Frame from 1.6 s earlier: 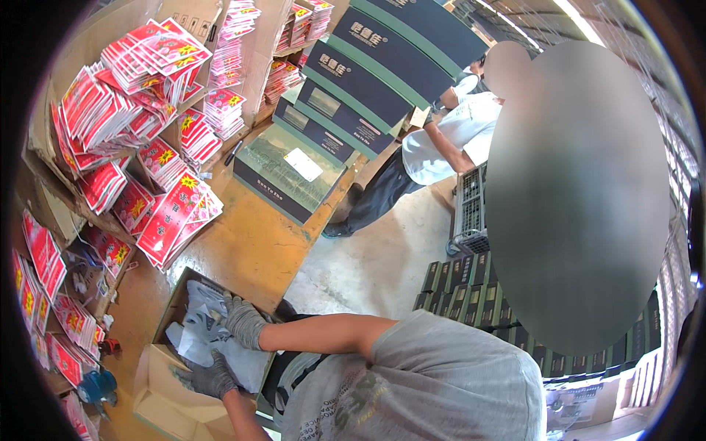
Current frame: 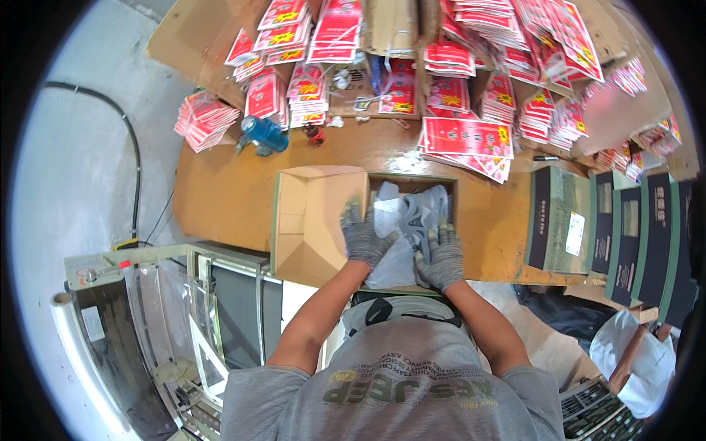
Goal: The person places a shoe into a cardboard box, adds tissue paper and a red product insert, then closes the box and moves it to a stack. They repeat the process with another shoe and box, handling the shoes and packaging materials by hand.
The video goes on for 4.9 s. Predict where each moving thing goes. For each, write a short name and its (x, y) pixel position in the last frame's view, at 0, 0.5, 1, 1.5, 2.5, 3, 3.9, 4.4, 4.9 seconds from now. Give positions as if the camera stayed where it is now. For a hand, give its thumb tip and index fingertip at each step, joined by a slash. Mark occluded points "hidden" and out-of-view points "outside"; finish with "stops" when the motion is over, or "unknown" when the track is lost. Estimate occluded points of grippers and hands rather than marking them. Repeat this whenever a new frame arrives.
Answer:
left hand: (397, 235)/(370, 202) (395, 240)/(372, 199) (393, 225)/(381, 194) (433, 152)/(429, 136) (427, 176)/(425, 164) (412, 153)/(410, 142) (455, 148)/(455, 133) (456, 198)/(461, 184) (500, 152)/(512, 137)
right hand: (419, 255)/(433, 230) (423, 258)/(438, 234) (420, 257)/(434, 233) (419, 258)/(433, 234) (423, 259)/(436, 234) (421, 258)/(437, 235) (417, 255)/(431, 231) (439, 242)/(450, 225) (588, 87)/(584, 92)

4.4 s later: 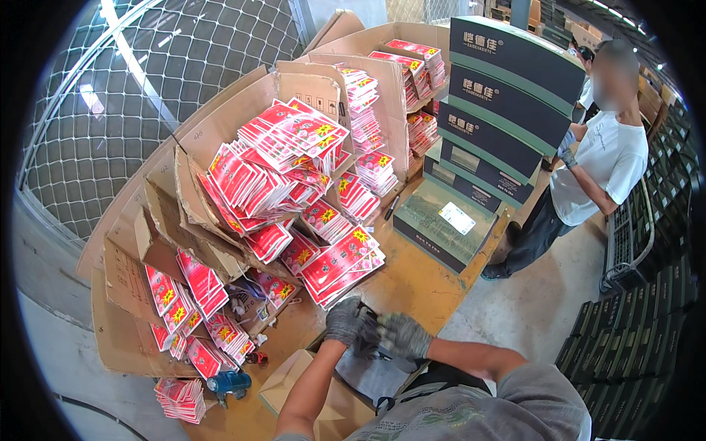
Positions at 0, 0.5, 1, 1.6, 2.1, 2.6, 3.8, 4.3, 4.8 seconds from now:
grey sneaker: (368, 336) (368, 336) (368, 336) (368, 336) (368, 336) (368, 336) (371, 339) (371, 349) (375, 356)
red insole packet: hidden hidden (350, 126) (365, 120) (408, 154) (373, 192) (414, 306) stops
left hand: (364, 309)/(358, 298) (347, 262)/(343, 245) (355, 139)/(359, 119) (344, 136)/(351, 112) (360, 129)/(357, 114) (356, 202)/(348, 192) (372, 368)/(333, 356) (365, 369)/(332, 355) (355, 370)/(330, 356)
right hand: (386, 341)/(380, 326) (355, 135)/(358, 141) (353, 116)/(358, 121) (372, 110)/(368, 116) (443, 179)/(438, 176) (429, 240)/(421, 232) (389, 352)/(377, 318) (394, 369)/(372, 327) (396, 374)/(374, 335)

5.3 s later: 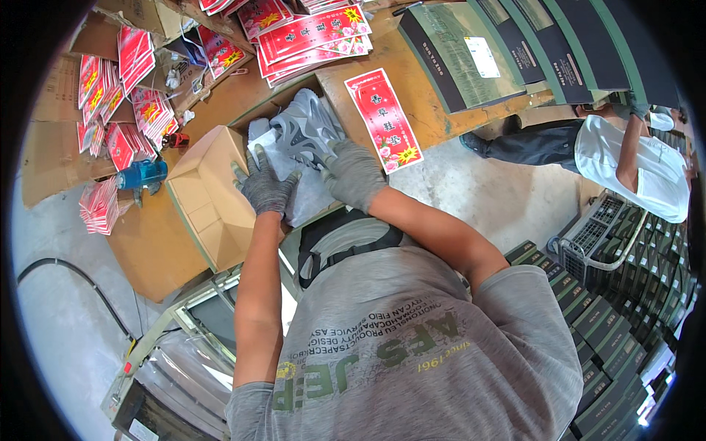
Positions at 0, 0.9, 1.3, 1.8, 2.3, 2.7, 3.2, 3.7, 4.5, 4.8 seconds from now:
grey sneaker: (309, 135) (332, 145) hidden hidden hidden hidden hidden hidden hidden hidden
green shoebox with white label: (270, 171) (271, 174) (297, 157) (297, 154) (317, 140) (315, 143) (314, 145) (288, 134) stops
small red and black torch lighter: (176, 140) (176, 140) (176, 140) (176, 140) (176, 140) (176, 140) (177, 141) (265, 190) (283, 161) (218, 143)
left hand: (298, 177)/(256, 147) (275, 241)/(267, 238) (289, 220)/(264, 218) (342, 186)/(337, 168) (273, 169)/(262, 171) (212, 154)/(198, 168) (183, 133)/(176, 143) (273, 200)/(289, 187) (291, 170)/(317, 172) (241, 139)/(228, 138)
right hand: (331, 173)/(328, 154) (350, 159)/(359, 139) (343, 134)/(340, 124) (287, 110)/(299, 105) (369, 147)/(373, 131) (370, 157)/(381, 149) (372, 160)/(383, 153) (311, 217)/(302, 179) (301, 176)/(310, 158) (353, 157)/(368, 131)

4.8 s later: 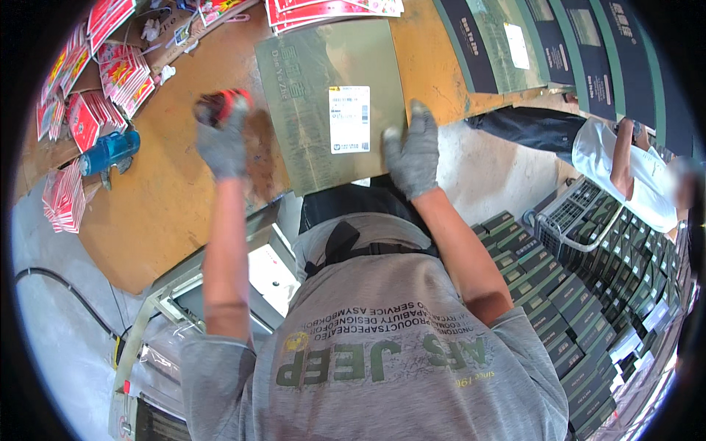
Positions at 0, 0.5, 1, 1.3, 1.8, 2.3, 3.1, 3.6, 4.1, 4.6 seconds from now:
green shoebox with white label: (333, 105) (332, 107) (331, 106) (327, 105) (325, 106) (330, 102) (181, 198) (175, 204) stops
small red and black torch lighter: (222, 106) (181, 73) stops
left hand: (244, 99)/(225, 98) (196, 72)/(177, 71) (266, 147)/(268, 146) (268, 145)/(273, 151) (269, 145)/(273, 159) (288, 149)/(286, 151) (156, 246)/(150, 250) (231, 208)/(206, 200) (234, 219)/(209, 216) (243, 189)/(213, 184)
right hand: (386, 130)/(406, 103) (389, 128)/(403, 122) (383, 128)/(396, 118) (379, 126)/(391, 112) (379, 126)/(390, 109) (380, 127)/(387, 97) (345, 106)/(356, 85) (502, 69)/(502, 69) (494, 80)/(495, 78) (566, 109)/(592, 136)

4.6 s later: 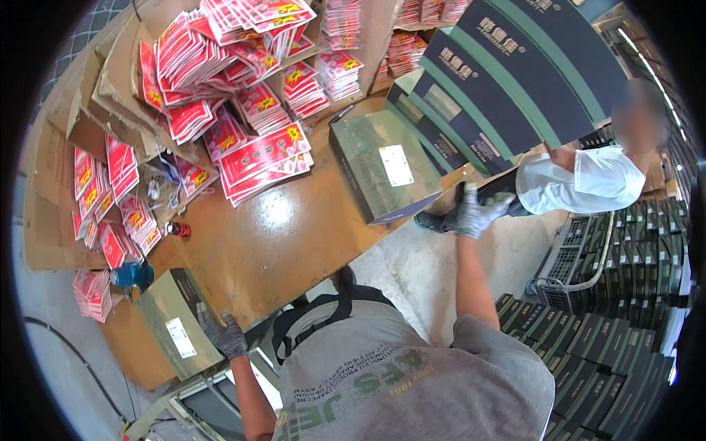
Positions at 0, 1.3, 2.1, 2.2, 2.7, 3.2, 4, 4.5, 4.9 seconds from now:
green shoebox with white label: (384, 168) (389, 169) (317, 251) (311, 253) (261, 258) (242, 245) (246, 260) (257, 267) (251, 265)
left hand: (223, 311)/(202, 305) (370, 136)/(351, 125) (291, 267)/(270, 270) (291, 274)/(274, 275) (226, 300)/(230, 294) (207, 264)/(203, 258) (222, 287)/(213, 277) (231, 302)/(219, 291) (202, 227)/(182, 237)
right hand: (468, 183)/(510, 190) (520, 160)/(504, 154) (385, 231)/(380, 240) (377, 236)/(373, 244) (329, 253)/(316, 243) (308, 232)/(300, 221) (322, 234)/(307, 227) (323, 274)/(314, 258) (331, 277)/(324, 261)

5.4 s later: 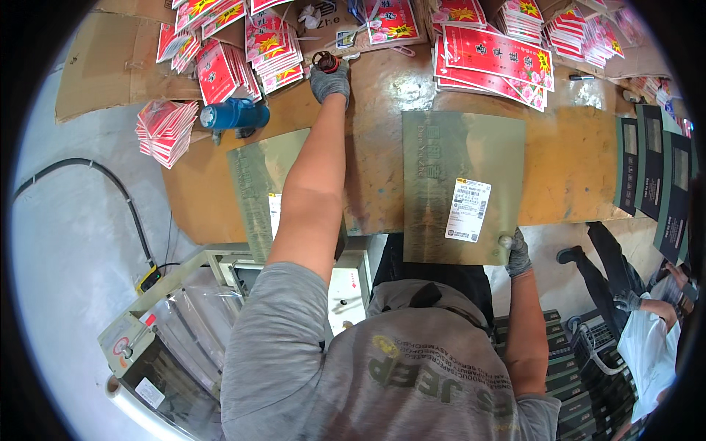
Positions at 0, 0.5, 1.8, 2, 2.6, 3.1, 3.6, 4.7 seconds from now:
blue water bottle: (244, 115) (244, 107) (389, 307) (404, 314) (473, 320) (498, 323) (570, 436) hidden
blue cup-shaped bottle cap: (217, 116) (218, 109) (367, 358) (370, 381) (431, 438) outside outside outside
left hand: (348, 61)/(329, 61) (264, 89)/(232, 84) (359, 380)/(370, 396) (382, 389)/(366, 387) (424, 413)/(462, 422) (421, 436)/outside outside outside
right hand: (504, 241)/(497, 216) (502, 240)/(497, 214) (382, 337)/(364, 306) (394, 335)/(398, 318) (450, 357)/(481, 354) (467, 362)/(509, 359) unknown

